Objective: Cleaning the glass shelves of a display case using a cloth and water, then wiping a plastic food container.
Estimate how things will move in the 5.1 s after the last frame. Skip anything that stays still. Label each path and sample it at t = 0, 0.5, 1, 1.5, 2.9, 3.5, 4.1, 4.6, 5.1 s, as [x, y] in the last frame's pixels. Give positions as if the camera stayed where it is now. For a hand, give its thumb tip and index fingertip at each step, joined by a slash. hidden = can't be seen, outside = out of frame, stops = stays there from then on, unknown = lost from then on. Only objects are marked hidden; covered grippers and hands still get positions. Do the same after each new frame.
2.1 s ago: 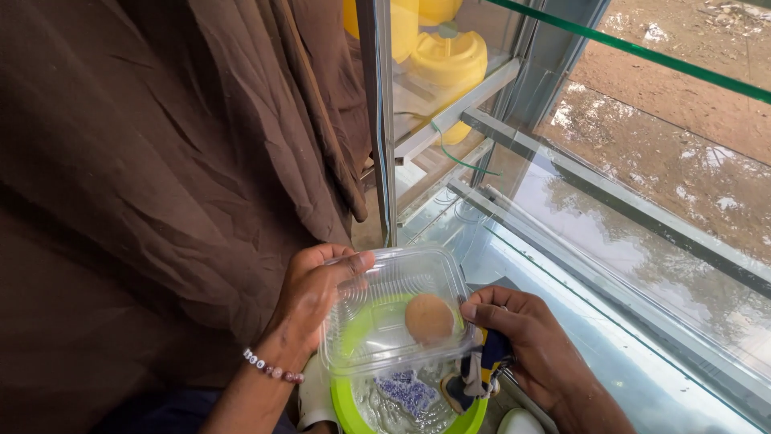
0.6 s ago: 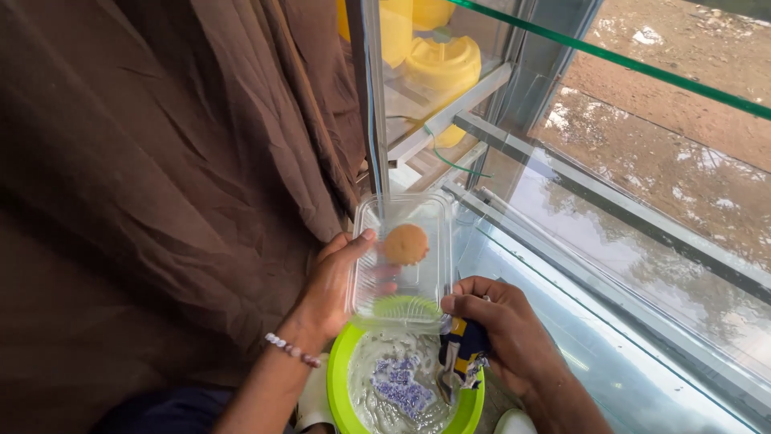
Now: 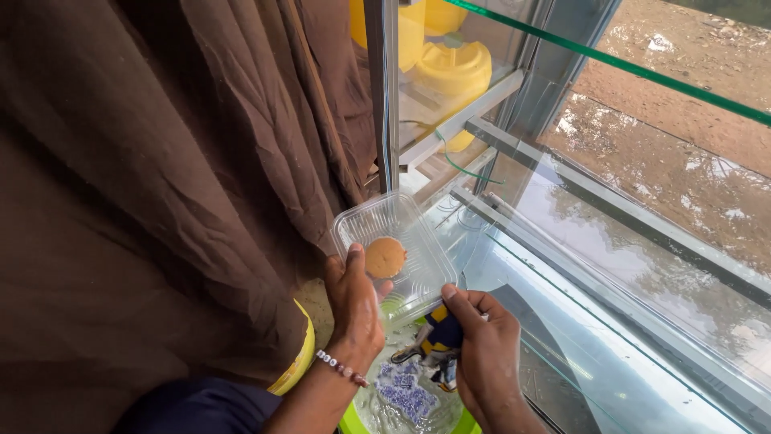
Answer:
clear plastic food container with a round biscuit: [393, 257] [397, 239] [401, 243] [453, 280] [446, 290] [448, 283] [445, 292] [442, 287] [418, 283]
navy, yellow and white cloth: [441, 341] [414, 339] [490, 339] [431, 305] [455, 321] [459, 344] [454, 354] stops
left hand: [352, 247]/[360, 256] [354, 240]/[363, 246] [365, 226]/[366, 244] [424, 270]/[428, 282] [437, 298]/[425, 303] [425, 298]/[414, 298] [429, 304]/[417, 309] [420, 296]/[405, 303] [392, 272]/[383, 285]
right hand: [443, 286]/[448, 306] [401, 305]/[408, 317] [521, 284]/[498, 274] [430, 290]/[429, 245] [481, 284]/[468, 249] [484, 261]/[476, 248] [455, 258]/[453, 252] [469, 259]/[469, 252] [456, 297]/[460, 315]

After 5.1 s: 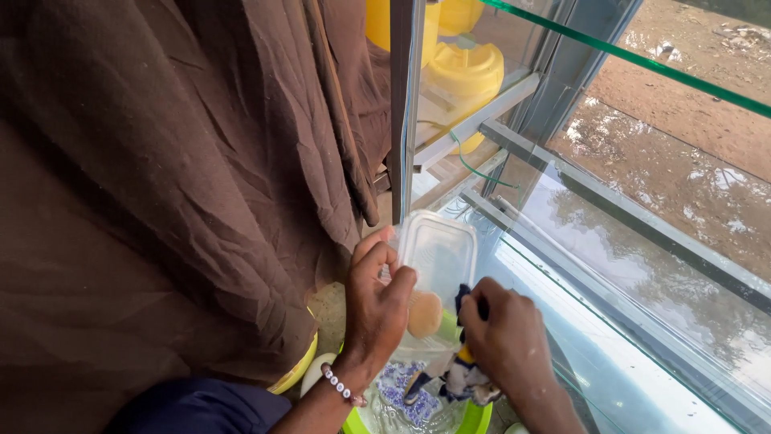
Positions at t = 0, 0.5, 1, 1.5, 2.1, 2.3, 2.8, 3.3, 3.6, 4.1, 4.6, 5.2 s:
clear plastic food container with a round biscuit: [431, 283] [424, 264] [419, 244] [412, 251] [457, 259] [450, 277] [436, 263] [440, 326] [449, 332] [450, 323] [452, 311] [447, 304]
navy, yellow and white cloth: [463, 359] [408, 378] [483, 350] [413, 388] [425, 352] [465, 343] [545, 263] [460, 302] [480, 344] [487, 330] [493, 326] [490, 346]
left hand: [406, 271]/[396, 284] [392, 256]/[379, 274] [383, 233]/[375, 256] [386, 234]/[374, 260] [414, 257]/[415, 242] [444, 282]/[439, 301] [412, 258]/[397, 269] [442, 302]/[446, 293] [444, 310]/[435, 307] [437, 300]/[415, 312] [425, 288]/[402, 298] [420, 271]/[412, 278]
right hand: [467, 298]/[470, 317] [397, 334]/[396, 337] [462, 300]/[452, 299] [418, 329]/[407, 321] [431, 278]/[427, 277] [467, 243]/[468, 244] [609, 216]/[592, 209] [447, 288]/[432, 253] [466, 259]/[461, 246] [501, 247]/[505, 257] [513, 225]/[512, 274] [518, 253]/[495, 277]

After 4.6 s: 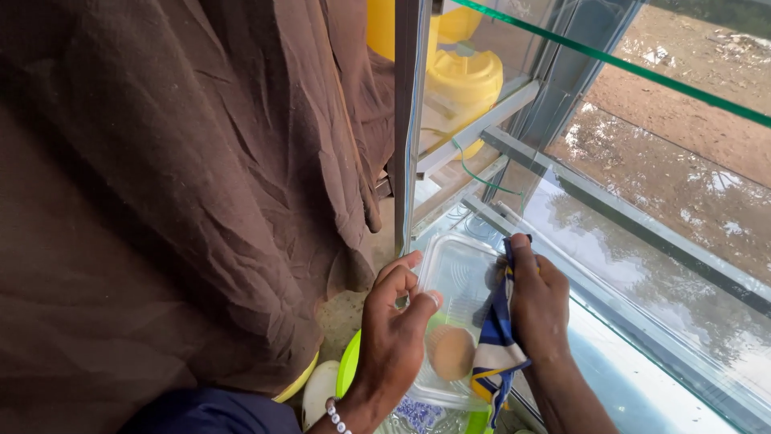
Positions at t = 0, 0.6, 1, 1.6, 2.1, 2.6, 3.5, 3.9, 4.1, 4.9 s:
clear plastic food container with a round biscuit: [458, 321] [453, 314] [444, 290] [411, 245] [430, 262] [427, 327] [458, 384] [429, 363] [432, 343] [430, 308]
navy, yellow and white cloth: [498, 335] [495, 356] [497, 334] [425, 348] [495, 338] [520, 345] [499, 309] [529, 343] [524, 332] [502, 314]
left hand: [431, 298]/[408, 308] [426, 282]/[418, 288] [410, 264]/[391, 287] [370, 246]/[369, 256] [362, 225]/[358, 219] [394, 270]/[395, 273] [457, 335]/[449, 331] [424, 290]/[408, 298] [414, 278]/[402, 289] [396, 260]/[388, 268]
right hand: [516, 235]/[516, 283] [522, 263]/[499, 286] [500, 260]/[492, 282] [438, 299]/[434, 319] [492, 293]/[492, 291] [497, 297]/[491, 304] [470, 302]/[477, 310] [505, 301]/[507, 301] [511, 298]/[509, 289] [490, 302]/[490, 294]

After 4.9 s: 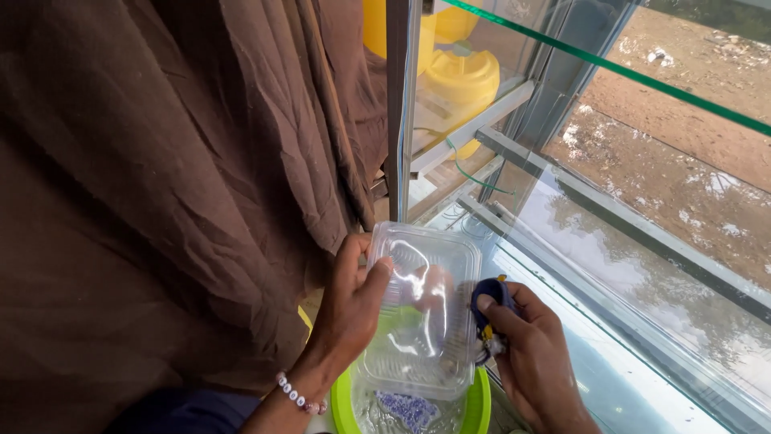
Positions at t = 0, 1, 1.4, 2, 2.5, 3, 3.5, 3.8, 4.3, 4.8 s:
clear plastic food container with a round biscuit: [419, 310] [400, 277] [435, 299] [443, 325] [456, 357] [431, 332] [417, 304] [396, 297] [425, 315] [425, 315]
navy, yellow and white cloth: [492, 316] [490, 355] [431, 294] [465, 343] [468, 335] [474, 327] [498, 335] [469, 355] [493, 293] [497, 291]
left hand: [385, 262]/[378, 270] [356, 241]/[350, 253] [401, 273]/[407, 249] [434, 316]/[423, 305] [443, 336]/[431, 318] [415, 296]/[428, 255] [381, 261]/[388, 249] [366, 257]/[375, 237] [393, 277]/[408, 244] [404, 272]/[407, 250]
right hand: [480, 304]/[481, 296] [503, 303]/[508, 291] [420, 315]/[408, 290] [472, 284]/[459, 239] [468, 261]/[461, 244] [485, 266]/[501, 254] [497, 273]/[487, 264] [448, 310]/[451, 299] [478, 261]/[495, 249] [491, 275]/[510, 255]

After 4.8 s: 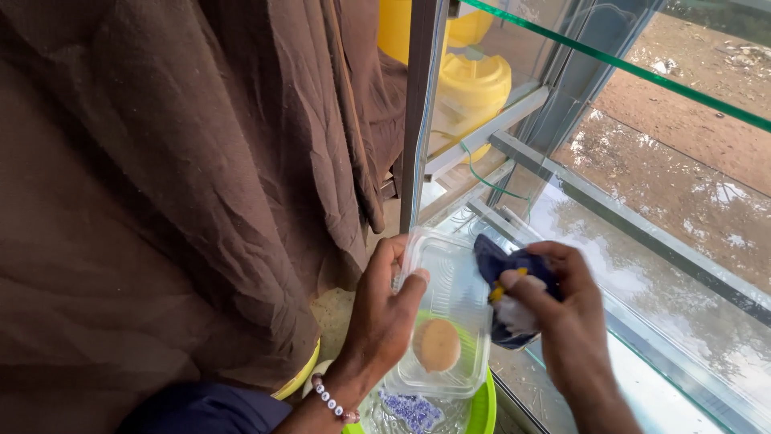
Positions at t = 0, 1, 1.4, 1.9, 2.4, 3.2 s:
clear plastic food container with a round biscuit: [441, 313] [446, 322] [446, 341] [447, 341] [423, 304] [443, 290]
navy, yellow and white cloth: [513, 292] [504, 307] [474, 297] [477, 297] [467, 358] [467, 351]
left hand: [421, 270]/[423, 248] [440, 283]/[449, 241] [447, 294]/[461, 257] [444, 297]/[458, 264] [410, 266]/[412, 229] [419, 256]/[422, 227]
right hand: [507, 276]/[526, 256] [499, 280]/[502, 260] [463, 283]/[460, 268] [464, 285]/[463, 272] [459, 319]/[459, 318] [475, 265]/[489, 264]

